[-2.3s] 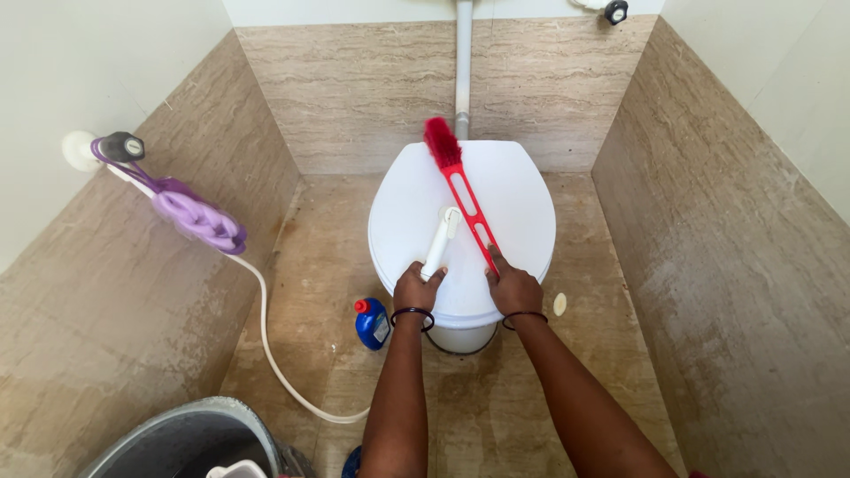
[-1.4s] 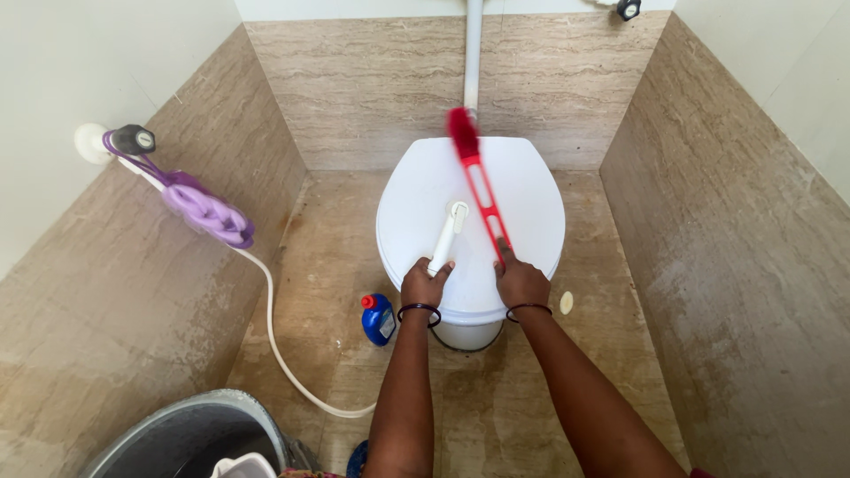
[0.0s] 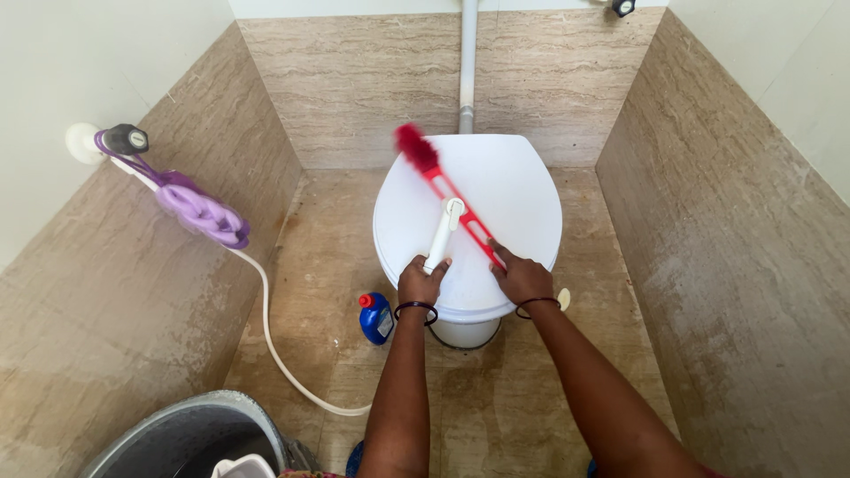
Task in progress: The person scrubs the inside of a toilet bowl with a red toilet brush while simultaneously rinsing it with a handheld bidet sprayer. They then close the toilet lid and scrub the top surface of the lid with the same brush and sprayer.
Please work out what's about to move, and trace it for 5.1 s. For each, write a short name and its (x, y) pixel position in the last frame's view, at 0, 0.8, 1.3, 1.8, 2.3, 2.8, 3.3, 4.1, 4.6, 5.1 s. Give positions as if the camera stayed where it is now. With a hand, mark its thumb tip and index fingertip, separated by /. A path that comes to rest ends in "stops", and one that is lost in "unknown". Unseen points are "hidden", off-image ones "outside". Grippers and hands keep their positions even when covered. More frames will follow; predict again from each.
red toilet brush: (445, 193) (483, 181) (508, 186) (542, 222) (565, 183) (467, 227) (489, 221) (467, 184) (448, 202) (465, 195)
white handheld bidet sprayer: (444, 235) (448, 235) (447, 235) (447, 236) (449, 236) (448, 235) (451, 232) (448, 242) (456, 272) (442, 254)
left hand: (451, 262)/(429, 264) (453, 268)/(433, 265) (454, 267)/(434, 265) (453, 268)/(436, 266) (455, 268)/(438, 267) (454, 266)/(435, 263) (452, 263)/(439, 264) (437, 271)/(418, 263) (446, 289)/(429, 274) (428, 279)/(407, 267)
right hand: (491, 266)/(492, 241) (500, 259)/(509, 233) (508, 266)/(522, 239) (503, 289)/(528, 267) (582, 250)/(588, 235) (518, 277)/(517, 263) (539, 280)/(542, 263) (456, 262)/(492, 231) (481, 289)/(491, 247) (489, 269)/(507, 254)

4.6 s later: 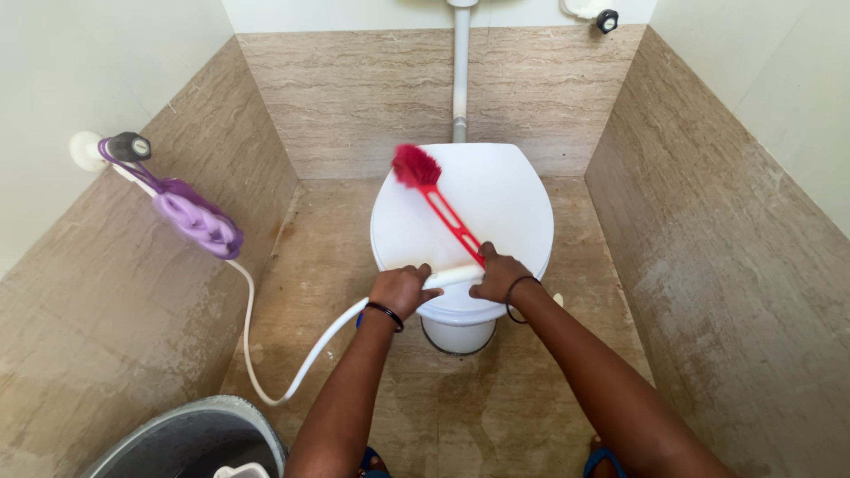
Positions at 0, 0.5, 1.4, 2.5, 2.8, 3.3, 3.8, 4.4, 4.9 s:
red toilet brush: (442, 208) (459, 202) (464, 200) (509, 228) (516, 232) (559, 237) (554, 264) (497, 217) (489, 214)
white handheld bidet sprayer: (449, 276) (436, 259) (376, 195) (410, 215) (415, 227) (411, 243) (415, 239) (423, 228) (456, 243)
left hand: (439, 292)/(423, 278) (422, 283)/(402, 271) (375, 216)/(374, 233) (405, 228)/(420, 250) (406, 237)/(415, 268) (396, 250)/(395, 287) (406, 251)/(404, 283) (421, 247)/(432, 266) (455, 263)/(455, 286)
right hand: (473, 293)/(484, 253) (481, 274)/(499, 260) (492, 254)/(504, 236) (580, 248)/(578, 243) (597, 250)/(592, 233) (622, 215)/(650, 234) (615, 247)/(639, 259) (549, 263)/(560, 259) (522, 266)/(534, 248)

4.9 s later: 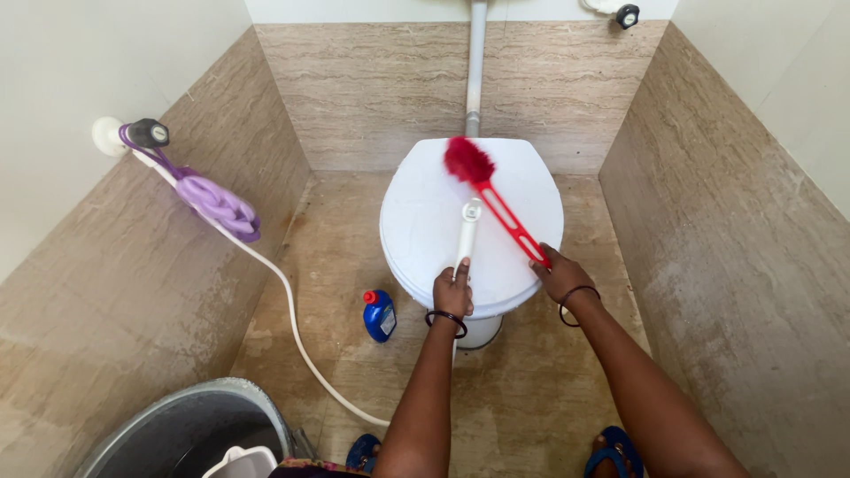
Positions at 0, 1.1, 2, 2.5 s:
red toilet brush: (501, 210) (486, 224) (489, 218) (495, 209)
right hand: (533, 263)/(545, 245) (507, 280)/(523, 257) (508, 283)/(527, 257) (487, 272)/(500, 257)

